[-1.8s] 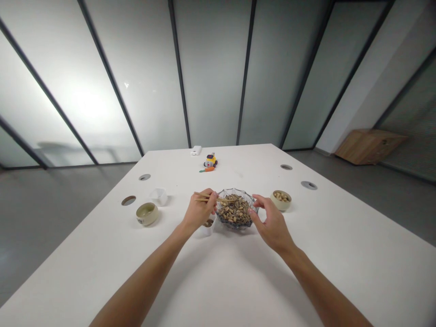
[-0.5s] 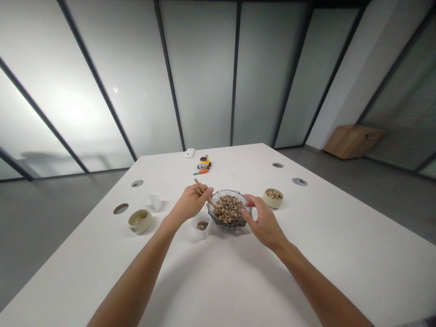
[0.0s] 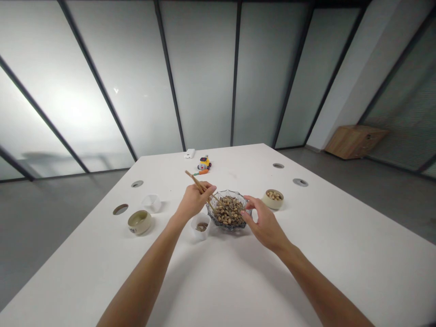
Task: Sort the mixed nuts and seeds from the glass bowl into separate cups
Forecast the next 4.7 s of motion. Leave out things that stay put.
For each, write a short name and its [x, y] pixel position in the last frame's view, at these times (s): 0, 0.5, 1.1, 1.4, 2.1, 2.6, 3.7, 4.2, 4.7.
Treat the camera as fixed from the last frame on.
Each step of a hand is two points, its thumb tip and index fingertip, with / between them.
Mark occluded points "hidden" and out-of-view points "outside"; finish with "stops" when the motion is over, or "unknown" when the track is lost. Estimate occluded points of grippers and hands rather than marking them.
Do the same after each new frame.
pair of wooden chopsticks: [202, 190] [205, 198] [205, 196] [206, 195] [203, 195] [207, 199] stops
left hand: [216, 187]/[214, 195] [216, 189]/[214, 202] [211, 188]/[211, 200] [210, 187]/[211, 196] [207, 189]/[211, 194] [212, 195]/[213, 201] [214, 194]/[212, 202] [212, 193]/[210, 200] [210, 194]/[208, 202]

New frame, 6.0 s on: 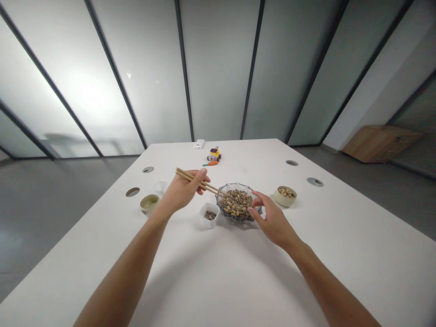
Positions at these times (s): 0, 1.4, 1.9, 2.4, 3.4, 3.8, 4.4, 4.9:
pair of wooden chopsticks: [200, 183] [214, 190] [225, 184] [213, 184] [201, 185] [187, 190] [213, 186] [212, 190]
left hand: [210, 169]/[208, 184] [227, 191]/[223, 196] [238, 185]/[233, 192] [225, 182]/[223, 188] [215, 183]/[212, 190] [200, 187]/[196, 195] [222, 182]/[221, 190] [221, 184]/[220, 192]

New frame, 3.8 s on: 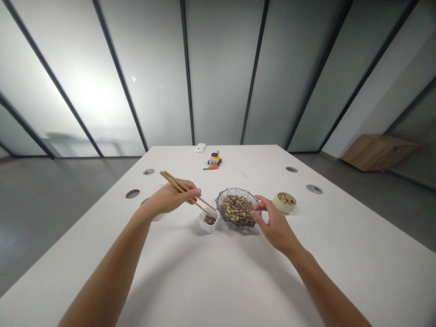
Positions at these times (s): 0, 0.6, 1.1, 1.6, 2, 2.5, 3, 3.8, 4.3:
pair of wooden chopsticks: [189, 193] [214, 190] [212, 194] [213, 194] [212, 198] [212, 198] [212, 195] [213, 199] [210, 197]
left hand: [202, 191]/[198, 199] [223, 187]/[221, 194] [222, 189]/[220, 196] [220, 192]/[221, 195] [221, 194]/[222, 200] [219, 196]/[220, 201] [219, 194]/[219, 197] stops

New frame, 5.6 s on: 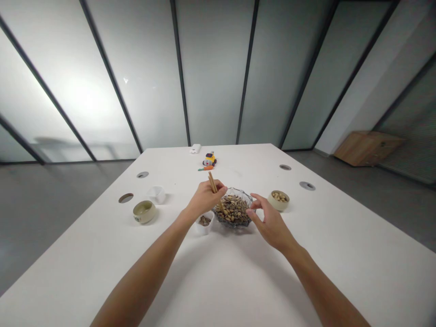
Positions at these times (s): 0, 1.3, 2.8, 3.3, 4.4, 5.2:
pair of wooden chopsticks: [216, 192] [207, 194] [204, 194] [206, 197] [208, 198] [192, 186]
left hand: [225, 189]/[223, 196] [223, 194]/[216, 204] [218, 188]/[217, 200] [222, 194]/[219, 203] [223, 193]/[218, 205] [209, 183]/[206, 192]

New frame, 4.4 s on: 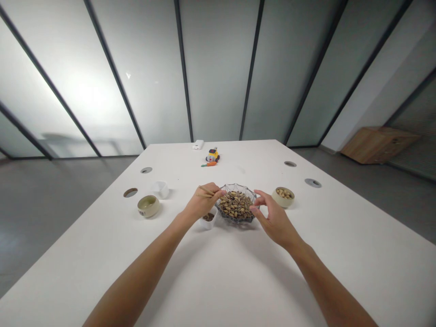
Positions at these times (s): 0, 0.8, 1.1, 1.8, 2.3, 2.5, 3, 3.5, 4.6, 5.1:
pair of wooden chopsticks: [212, 193] [196, 181] [187, 185] [214, 196] [213, 197] [207, 191] [191, 186] [210, 193] [204, 187] [192, 189]
left hand: [226, 189]/[222, 200] [212, 178]/[210, 187] [204, 177]/[199, 193] [232, 189]/[227, 202] [230, 190]/[226, 203] [223, 185]/[221, 195] [207, 178]/[203, 194] [225, 184]/[223, 196] [218, 180]/[216, 191] [209, 182]/[203, 199]

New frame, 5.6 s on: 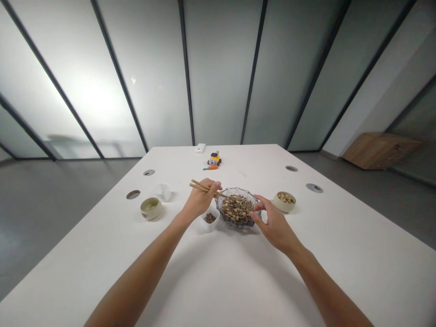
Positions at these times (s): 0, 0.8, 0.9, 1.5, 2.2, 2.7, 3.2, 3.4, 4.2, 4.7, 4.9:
pair of wooden chopsticks: [208, 190] [214, 194] [214, 194] [218, 197] [212, 195] [212, 195] [214, 197] [215, 198] [190, 186] [196, 184] [202, 185]
left hand: [221, 179]/[221, 191] [226, 189]/[227, 193] [225, 189]/[227, 193] [228, 193]/[229, 200] [223, 190]/[222, 200] [225, 189]/[223, 198] [225, 189]/[225, 196] [226, 190]/[224, 199] [207, 178]/[200, 192] [207, 170]/[209, 190] [210, 170]/[214, 187]

